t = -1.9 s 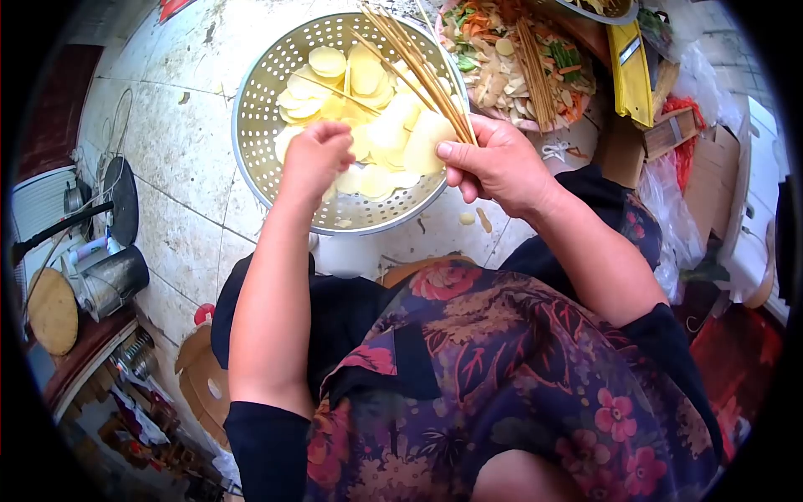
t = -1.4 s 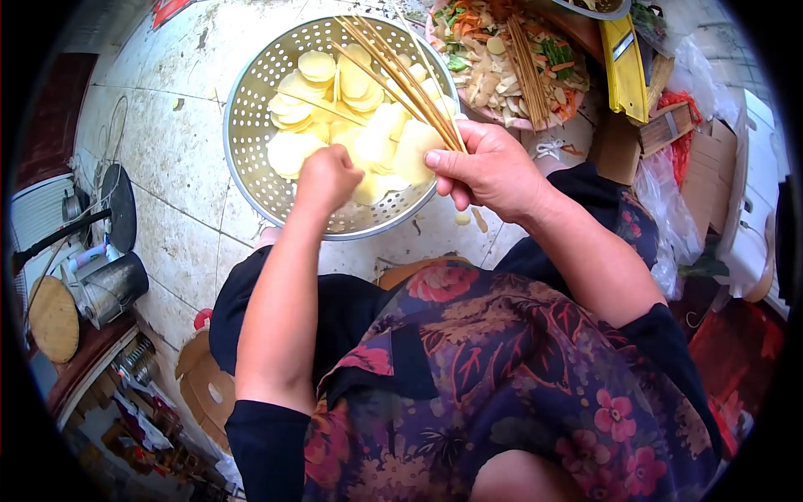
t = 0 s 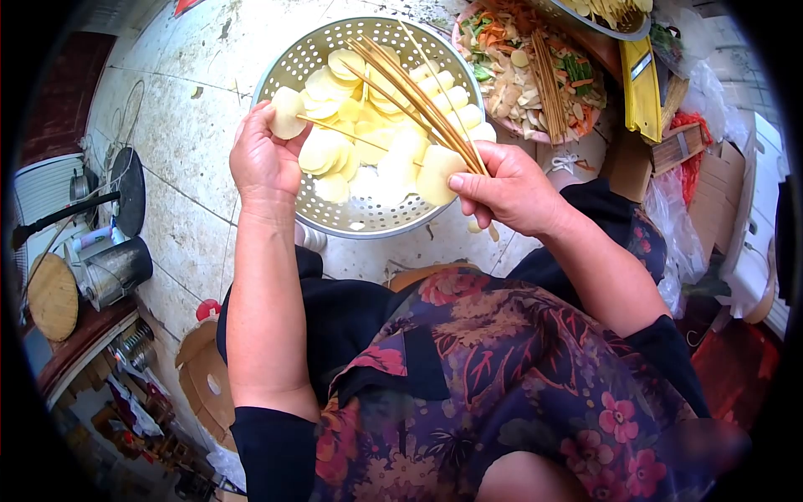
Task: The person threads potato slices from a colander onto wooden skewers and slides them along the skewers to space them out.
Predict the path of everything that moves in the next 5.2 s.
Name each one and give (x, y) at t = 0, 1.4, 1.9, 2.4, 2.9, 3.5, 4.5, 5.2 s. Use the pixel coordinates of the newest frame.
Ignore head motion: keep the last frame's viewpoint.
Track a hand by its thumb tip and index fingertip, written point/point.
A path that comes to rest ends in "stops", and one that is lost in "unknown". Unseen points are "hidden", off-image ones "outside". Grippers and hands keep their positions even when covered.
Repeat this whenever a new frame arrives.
bundle of wooden skewers: (424, 107) (454, 90) (428, 102) (432, 103) (441, 98) (453, 92) (439, 105) (431, 108)
wooden skewer: (374, 144) (398, 122) (375, 143) (381, 139) (390, 130) (400, 120) (394, 142) (383, 146)
potato slice: (439, 174) (458, 157) (441, 171) (445, 170) (448, 162) (452, 153) (447, 172) (444, 175)
potato slice: (401, 157) (422, 135) (402, 153) (408, 151) (413, 142) (419, 132) (413, 152) (407, 157)
potato slice: (286, 113) (385, 113) (362, 134) (368, 133) (377, 124) (389, 113) (381, 136) (374, 141)
potato slice: hidden (334, 116) (277, 111) (296, 108) (346, 113) (363, 96) (352, 122) (345, 126)
potato slice: hidden hidden hidden hidden hidden hidden (318, 110) (285, 105)
left hand: (266, 107)/(272, 99) (335, 106)/(332, 103) (263, 104)/(264, 96) (280, 101)/(281, 92) (334, 105)/(341, 105) (335, 105)/(335, 102) (314, 114)/(312, 108) (276, 108)/(268, 100)
right hand: (452, 179)/(448, 183) (470, 162)/(464, 164) (453, 176)/(447, 179) (455, 172)/(450, 173) unknown

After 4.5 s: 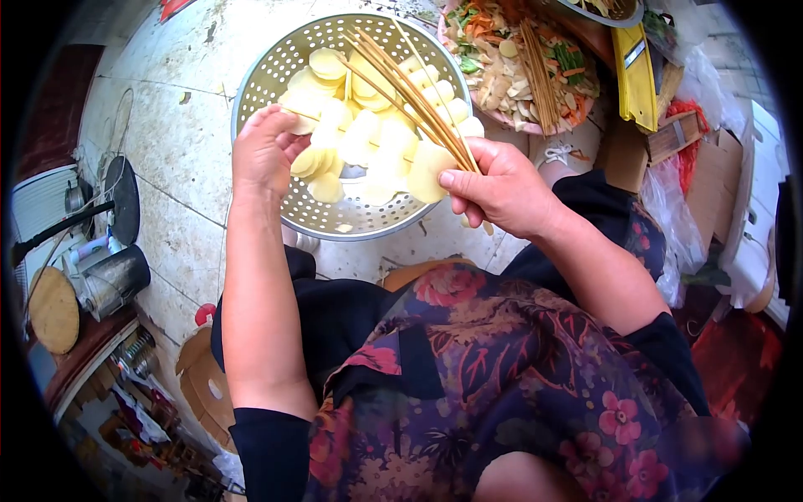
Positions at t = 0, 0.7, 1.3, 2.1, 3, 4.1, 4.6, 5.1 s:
wooden skewer: (374, 143) (363, 148) (366, 142) (370, 143) (372, 144) (385, 130) stops
potato slice: (394, 153) (389, 158) (391, 154) (395, 154) (396, 156) (399, 141) stops
potato slice: (360, 138) (353, 143) (356, 138) (361, 139) (363, 140) (374, 128) (379, 125) (381, 122)
potato slice: (330, 125) (323, 129) (325, 125) (330, 125) (336, 124) (355, 111) stops
potato slice: (299, 113) (265, 110) (267, 108) (284, 107) (310, 109) (333, 103) (337, 98) (340, 96)
left hand: (294, 118)/(293, 111) (255, 114)/(248, 106) (259, 114)/(251, 110) (273, 110)/(267, 102) (295, 110)/(307, 108) (351, 117)/(350, 102) (389, 132)/(382, 101) (385, 135)/(376, 98)

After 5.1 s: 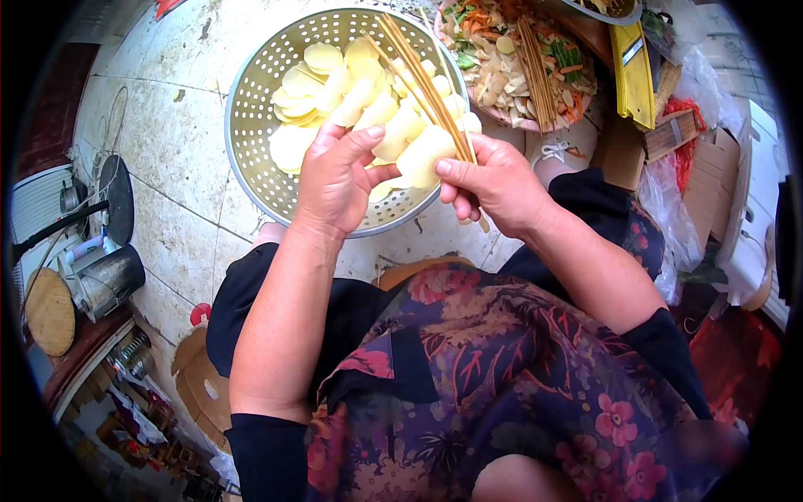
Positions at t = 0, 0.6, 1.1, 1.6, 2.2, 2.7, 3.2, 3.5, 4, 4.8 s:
bundle of wooden skewers: (429, 92) (439, 90) (416, 106) (412, 104) (411, 110) (417, 106) (477, 82) (498, 82) (493, 87) (434, 83)
wooden skewer: (384, 120) (389, 120) (370, 144) (365, 145) (366, 148) (371, 145) (418, 93) (446, 90) stops
potato slice: (427, 157) (431, 151) (424, 174) (421, 174) (423, 179) (426, 174) (466, 139) (482, 129) stops
potato slice: (399, 133) (403, 128) (390, 159) (386, 159) (388, 162) (393, 159) (441, 115) (464, 106) stops
potato slice: (376, 117) (382, 113) (366, 144) (363, 145) (364, 147) (369, 143) (425, 97) (451, 92) stops
potato slice: (354, 103) (363, 99) (344, 133) (339, 133) (340, 136) (345, 132) (409, 82) (438, 77) stops
potato slice: (335, 90) (346, 87) (322, 121) (318, 122) (317, 124) (322, 118) (385, 68) (424, 65) stops
potato slice: hidden hidden (281, 108) (266, 105) (279, 109) (298, 109) (366, 57) (410, 56) stops
left hand: (381, 130)/(372, 93) (369, 191)/(355, 181) (278, 107)/(274, 99) (256, 113)/(247, 102) (257, 106)/(261, 99) (286, 101)/(294, 102) (292, 99)/(295, 101) (353, 129)/(343, 123) (382, 162)/(366, 133) (393, 150)/(377, 129)
right hand: (439, 163)/(434, 166) (446, 155)/(444, 159) (437, 179)/(431, 183) (436, 178)/(430, 183) (436, 182)/(432, 186) (440, 179)/(433, 184) (480, 145)/(474, 147) (494, 134)/(487, 136) (496, 138)/(487, 137) (474, 155)/(468, 147)

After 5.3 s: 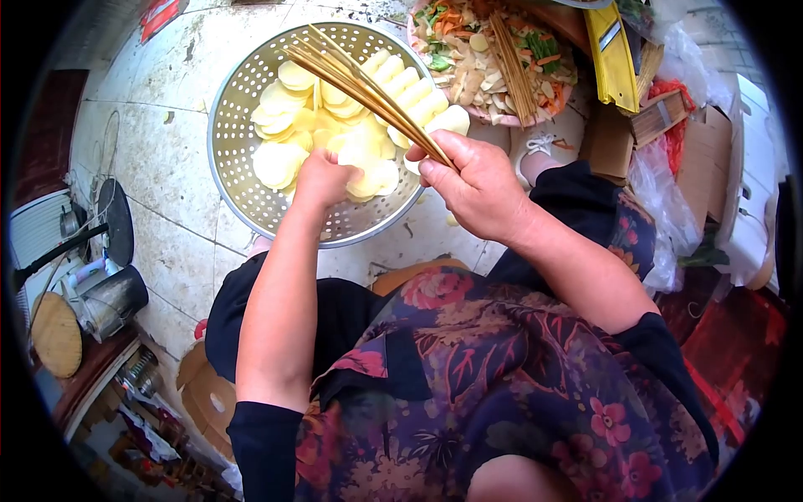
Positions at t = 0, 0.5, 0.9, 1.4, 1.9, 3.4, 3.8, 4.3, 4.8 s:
bundle of wooden skewers: (374, 100) (361, 115) (360, 115) (350, 118) (340, 122) (331, 156) (340, 151) (352, 139) (353, 142)
large potato slice: hidden hidden hidden hidden hidden (239, 151) (225, 147) (247, 145) (271, 143)
left hand: (360, 170)/(344, 162) (350, 180)/(334, 176) (355, 176)/(339, 171) (335, 140)/(320, 132) (284, 164)/(265, 151) (231, 156)/(229, 136) (214, 153)/(210, 138) (228, 147)/(230, 133) (240, 139)/(246, 131)
right hand: (427, 166)/(422, 160) (413, 173)/(407, 169) (415, 171)/(410, 165) (402, 175)/(397, 173) (392, 177)/(394, 181) (386, 225)/(361, 215) (385, 227)/(377, 220) (382, 216)/(380, 208) (382, 214)/(377, 206)

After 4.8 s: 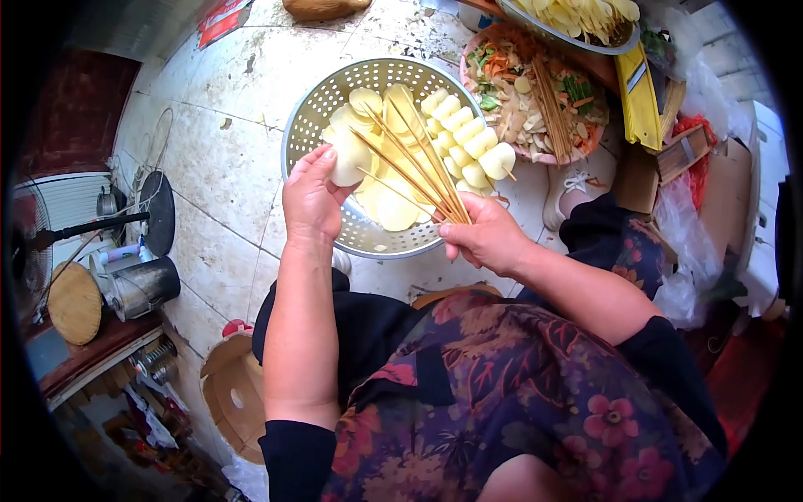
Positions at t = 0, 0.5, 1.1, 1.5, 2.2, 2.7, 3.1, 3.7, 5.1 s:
bundle of wooden skewers: (422, 166) (419, 157) (437, 141) (434, 145) (432, 159) (429, 162) (425, 163) (426, 160) (437, 147)
wooden skewer: (399, 193) (397, 189) (401, 164) (399, 170) (399, 187) (397, 193) (389, 195) (394, 197) (405, 178)
large potato slice: (348, 158) (362, 161) (426, 185) (425, 191) (430, 206) (429, 211) (426, 215) (428, 215) (431, 194)
large potato slice: hidden hidden hidden hidden hidden hidden (320, 155) (304, 154) (397, 171)
left hand: (322, 150)/(325, 145) (345, 152)/(346, 147) (385, 166)/(385, 167) (398, 212)/(378, 194) (367, 189)/(365, 185) (367, 190)/(364, 189) (313, 158)/(313, 144) (293, 156)/(295, 146) (369, 157)/(374, 159)
right hand: (441, 228)/(437, 222) (436, 212)/(435, 213) (436, 200)/(437, 197) (437, 203)/(440, 204) (441, 217)/(443, 215) (441, 221)/(440, 220) (440, 225)/(438, 223) (443, 223)/(437, 220) (444, 205)/(443, 207)

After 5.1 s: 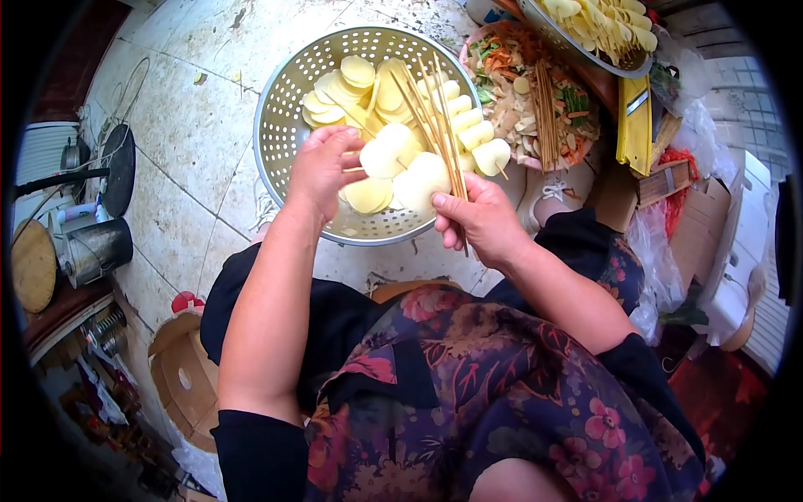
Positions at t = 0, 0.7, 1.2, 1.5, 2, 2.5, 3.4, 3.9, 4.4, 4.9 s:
bundle of wooden skewers: (437, 132) (436, 136) (427, 141) (426, 140) (428, 138) (433, 137) (478, 111) (489, 113) (453, 128) (441, 136)
wooden skewer: (395, 159) (394, 167) (384, 176) (385, 175) (386, 173) (393, 167) (425, 121) (432, 123) (406, 162) (396, 170)
large potato slice: (422, 182) (422, 190) (416, 200) (419, 199) (418, 197) (420, 192) (452, 154) (459, 157) (439, 187) (430, 194)
large potato slice: (388, 151) (387, 158) (379, 169) (381, 169) (381, 167) (388, 162) (422, 119) (429, 120) (400, 157) (391, 164)
large potato slice: hidden hidden (291, 111) (288, 106) (312, 116) (358, 135) (397, 90) (405, 88) (368, 132) (355, 141)
potato slice: hidden hidden hidden hidden hidden hidden hidden hidden (323, 106) (294, 107)
left hand: (356, 131)/(360, 134) (346, 158)/(340, 154) (279, 105)/(277, 98) (278, 102)/(275, 95) (290, 105)/(293, 99) (341, 114)/(351, 118) (370, 147)/(362, 145) (406, 170)/(389, 161) (314, 101)/(309, 94) (284, 99)/(282, 91)
right hand: (435, 197)/(433, 197) (435, 201)/(433, 202) (431, 212)/(426, 209) (432, 212)/(429, 210) (433, 211)/(428, 209) (434, 206)/(430, 204) (466, 170)/(463, 172) (476, 172)/(470, 173) (455, 201)/(454, 204) (446, 206)/(444, 207)

